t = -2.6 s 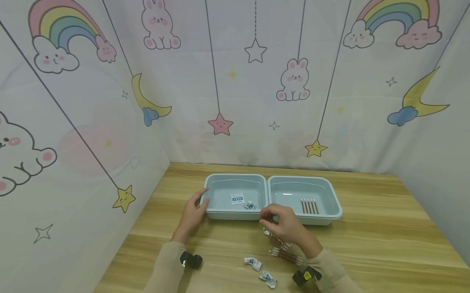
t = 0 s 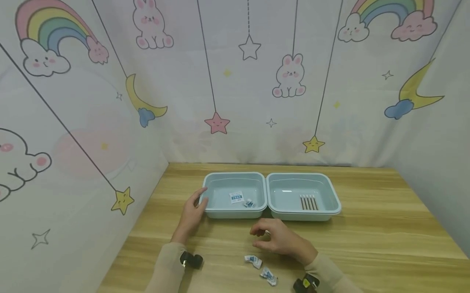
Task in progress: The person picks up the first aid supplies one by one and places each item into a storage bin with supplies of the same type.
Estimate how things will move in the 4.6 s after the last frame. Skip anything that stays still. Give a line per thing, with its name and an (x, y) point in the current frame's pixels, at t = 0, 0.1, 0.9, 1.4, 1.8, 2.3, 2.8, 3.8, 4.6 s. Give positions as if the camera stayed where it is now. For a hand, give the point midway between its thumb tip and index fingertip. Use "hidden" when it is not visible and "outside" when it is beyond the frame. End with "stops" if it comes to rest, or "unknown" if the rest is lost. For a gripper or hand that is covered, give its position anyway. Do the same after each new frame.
right hand: (248, 237) (248, 237) (248, 238) (247, 241) (246, 241) (246, 242) (246, 244) (244, 249) (244, 252)

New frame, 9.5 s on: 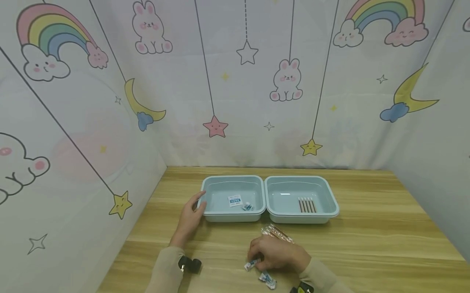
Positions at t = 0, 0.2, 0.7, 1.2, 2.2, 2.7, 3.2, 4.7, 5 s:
small crumpled white and blue packet: (252, 264) (252, 264) (251, 257) (253, 249) (255, 241) (254, 238) (253, 232) (255, 215) (256, 213)
right hand: (249, 262) (249, 262) (248, 254) (250, 246) (253, 238) (253, 235) (252, 231) (252, 216) (252, 214)

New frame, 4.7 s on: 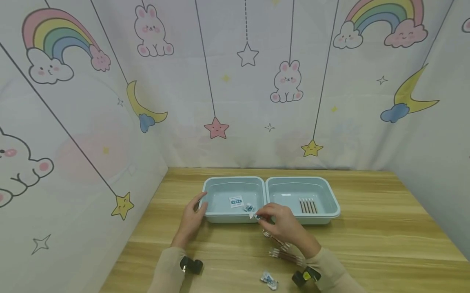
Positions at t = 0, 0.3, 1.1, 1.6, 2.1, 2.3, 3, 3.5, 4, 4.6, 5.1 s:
small crumpled white and blue packet: (256, 216) (257, 213) (258, 211) (259, 210) (259, 211) (258, 210) (256, 207) (255, 205) (254, 203) stops

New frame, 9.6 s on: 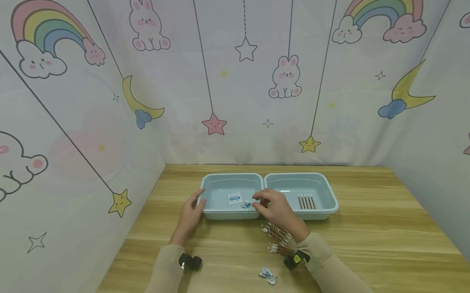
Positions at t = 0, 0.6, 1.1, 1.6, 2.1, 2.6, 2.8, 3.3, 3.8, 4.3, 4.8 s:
right hand: (248, 201) (250, 204) (253, 207) (254, 210) (257, 211) (257, 211) (258, 212) (259, 216) (259, 217) (261, 220) (260, 221)

